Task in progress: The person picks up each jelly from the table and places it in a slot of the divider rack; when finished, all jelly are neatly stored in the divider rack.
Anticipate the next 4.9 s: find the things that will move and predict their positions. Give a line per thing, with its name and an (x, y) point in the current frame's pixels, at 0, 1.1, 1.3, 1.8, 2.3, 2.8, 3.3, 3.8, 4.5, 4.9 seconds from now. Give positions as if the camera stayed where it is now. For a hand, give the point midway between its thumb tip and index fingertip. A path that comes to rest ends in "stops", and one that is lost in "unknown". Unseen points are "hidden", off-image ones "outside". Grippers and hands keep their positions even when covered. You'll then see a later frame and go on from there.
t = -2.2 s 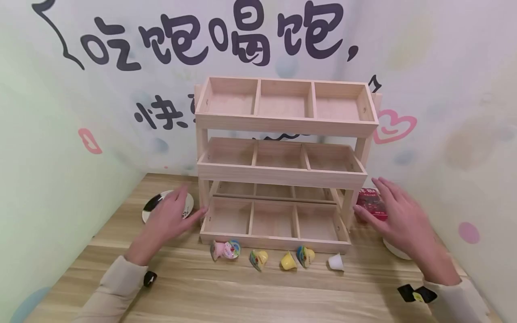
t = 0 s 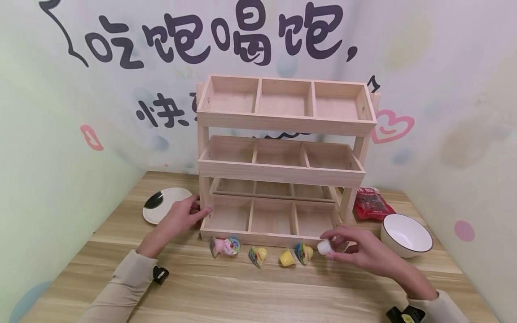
white jelly cup: (325, 247) (309, 222) (307, 222) stops
yellow jelly cup: (304, 254) (304, 254) (304, 254) (304, 254) (304, 254) (304, 254) (304, 254) (302, 254) (307, 263) (308, 264)
right hand: (324, 248) (304, 221) (302, 224) (299, 223) (300, 223) (300, 220) (303, 237) (302, 253) (301, 264) (301, 266)

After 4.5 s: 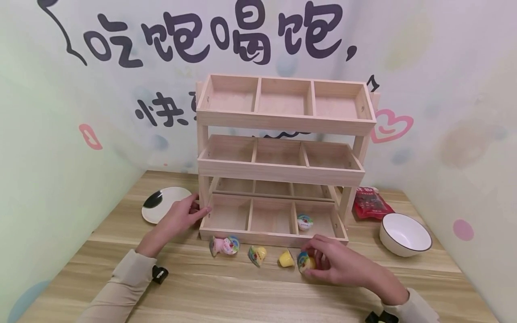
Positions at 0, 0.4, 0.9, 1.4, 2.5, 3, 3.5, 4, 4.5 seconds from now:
yellow jelly cup: (306, 262) (308, 263) (307, 260) (309, 245) (322, 221) stops
right hand: (300, 263) (300, 265) (304, 261) (306, 247) (315, 221) (314, 223) stops

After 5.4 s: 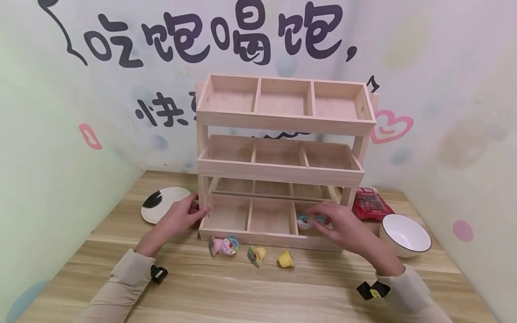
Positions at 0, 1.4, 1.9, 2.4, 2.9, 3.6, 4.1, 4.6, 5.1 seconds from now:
yellow jelly cup: (285, 259) (286, 261) (290, 257) (285, 238) (285, 221) stops
left hand: (207, 204) (208, 213) stops
right hand: (307, 221) (285, 260) (284, 258) (279, 241) (278, 222) stops

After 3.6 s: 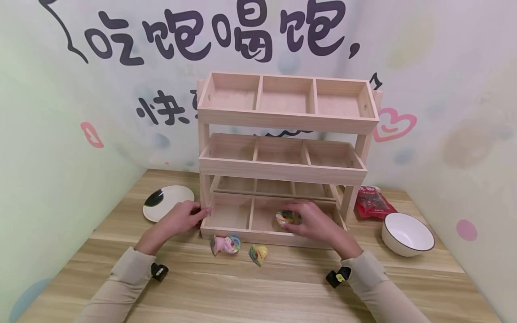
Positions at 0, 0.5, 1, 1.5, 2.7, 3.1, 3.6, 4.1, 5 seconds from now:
right hand: (279, 218) (280, 220) (281, 218) (278, 221) (277, 217) (266, 226) (254, 253) (257, 258) (258, 258)

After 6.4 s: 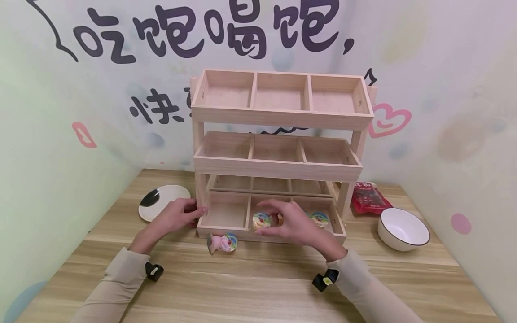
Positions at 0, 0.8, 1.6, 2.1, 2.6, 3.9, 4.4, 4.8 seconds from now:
pink jelly cup: (229, 242) (229, 242) (229, 242) (229, 242) (229, 242) (230, 248) (230, 254) (230, 258)
right hand: (256, 222) (260, 218) (261, 218) (260, 213) (232, 234) (222, 247) (222, 257) (222, 259)

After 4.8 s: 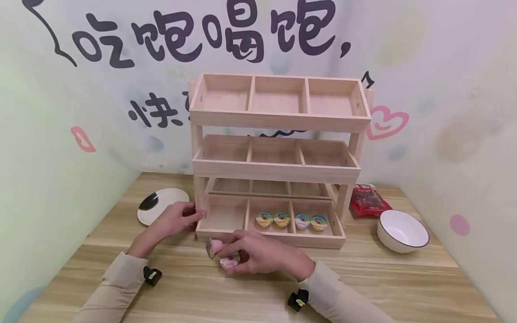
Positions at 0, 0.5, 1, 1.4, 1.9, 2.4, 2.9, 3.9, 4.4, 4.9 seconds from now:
pink jelly cup: (229, 261) (227, 233) (232, 216) (235, 218) stops
pink jelly cup: (213, 247) (213, 247) (213, 247) (213, 247) (213, 247) (213, 247) (212, 248) (215, 252) (209, 258) (210, 261)
right hand: (221, 263) (222, 234) (227, 217) (229, 219) (231, 219) (227, 215) (208, 251) (216, 250) (204, 264) (204, 265)

